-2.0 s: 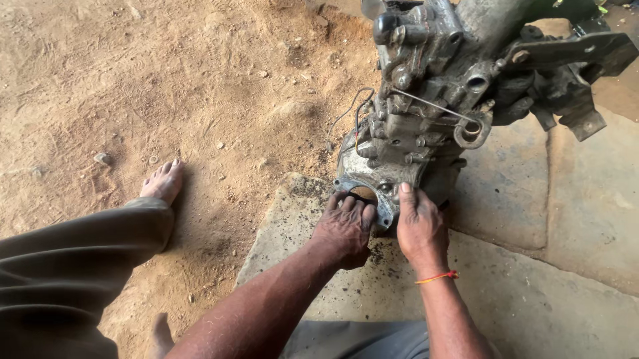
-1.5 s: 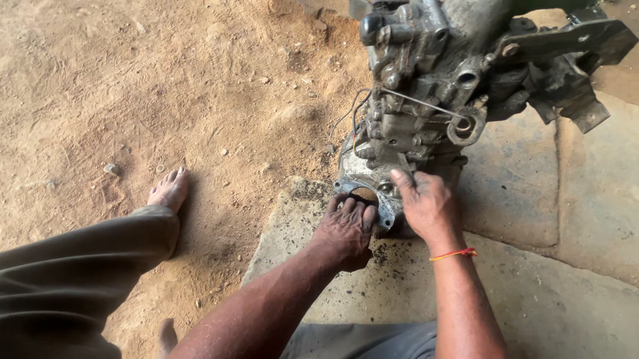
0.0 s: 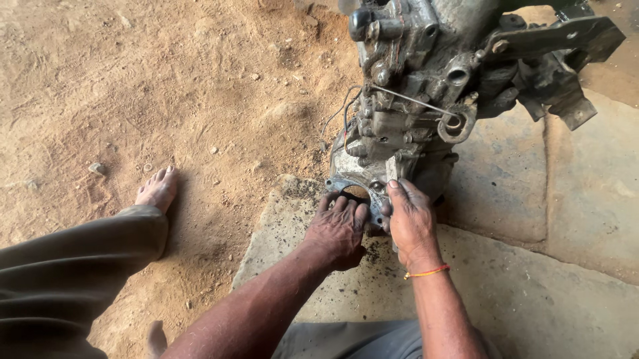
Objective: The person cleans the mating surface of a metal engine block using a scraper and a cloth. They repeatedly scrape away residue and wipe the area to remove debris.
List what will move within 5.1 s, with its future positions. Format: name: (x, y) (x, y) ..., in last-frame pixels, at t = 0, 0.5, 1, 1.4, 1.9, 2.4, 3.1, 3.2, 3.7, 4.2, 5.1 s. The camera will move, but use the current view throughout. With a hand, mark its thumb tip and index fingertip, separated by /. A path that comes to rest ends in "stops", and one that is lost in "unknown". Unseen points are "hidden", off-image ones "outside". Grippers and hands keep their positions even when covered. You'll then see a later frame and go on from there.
flat metal scraper blade: (393, 189) (394, 188) (395, 188) (391, 195) (389, 202) (411, 181) (410, 176) (406, 178) (410, 205) (399, 196) (400, 212)
left hand: (365, 247)/(357, 216) (367, 250)/(358, 212) (362, 244)/(355, 218) (363, 246)/(357, 214) (364, 245)/(355, 217) (363, 241)/(356, 214) (361, 241)/(353, 219) (366, 226)/(356, 214) (367, 219)/(355, 218) (362, 242)/(354, 216) (366, 240)/(357, 217)
right hand: (392, 182)/(379, 184) (394, 182)/(381, 191) (391, 182)/(378, 182) (390, 184)/(377, 184) (388, 183)/(374, 185) (407, 173)/(407, 188) (407, 172)/(410, 181) (401, 180)/(402, 191) (409, 204)/(411, 199) (389, 200)/(390, 196) (403, 217)/(409, 206)

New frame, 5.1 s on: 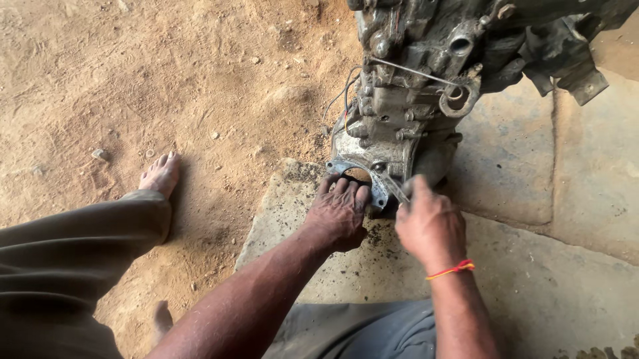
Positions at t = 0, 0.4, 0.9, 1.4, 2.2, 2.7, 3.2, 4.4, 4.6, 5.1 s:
flat metal scraper blade: (400, 195) (390, 189) (385, 187) (382, 184) (398, 184) (387, 179) (384, 182) stops
left hand: (366, 225)/(357, 202) (363, 212)/(358, 200) (363, 225)/(356, 199) (367, 223)/(358, 199) (368, 219)/(360, 197) (363, 223)/(358, 195) (363, 218)/(358, 200) stops
right hand: (404, 201)/(409, 190) (391, 200)/(390, 181) (388, 194)/(391, 179) (388, 191)/(390, 182) (398, 186)/(402, 178) (390, 192)/(392, 180) (387, 190)/(388, 177) (380, 192)/(382, 179) (382, 192)/(383, 179) (386, 191)/(387, 180)

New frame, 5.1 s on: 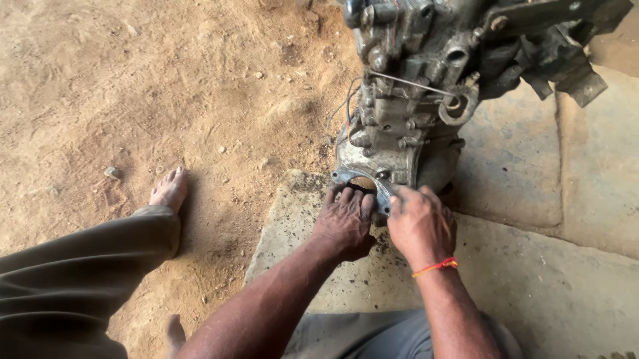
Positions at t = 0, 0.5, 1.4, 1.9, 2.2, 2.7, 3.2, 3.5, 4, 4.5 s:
flat metal scraper blade: (389, 190) (402, 187) (428, 202) (462, 169) (461, 186) (448, 187) (451, 183) (454, 182) (453, 189) (448, 190)
left hand: (372, 226)/(364, 209) (376, 238)/(366, 205) (376, 240)/(368, 199) (366, 238)/(360, 189) (358, 228)/(340, 175) (353, 240)/(341, 174) (351, 242)/(338, 176) (346, 245)/(335, 179) (350, 243)/(337, 179) (351, 242)/(338, 176)
right hand: (394, 199)/(395, 188) (407, 192)/(408, 188) (419, 195)/(417, 201) (456, 176)/(452, 168) (453, 181)/(467, 175) (438, 183)/(455, 178) (436, 181)/(453, 177) (435, 180)/(458, 179) (438, 184)/(449, 189) (445, 189)/(453, 189)

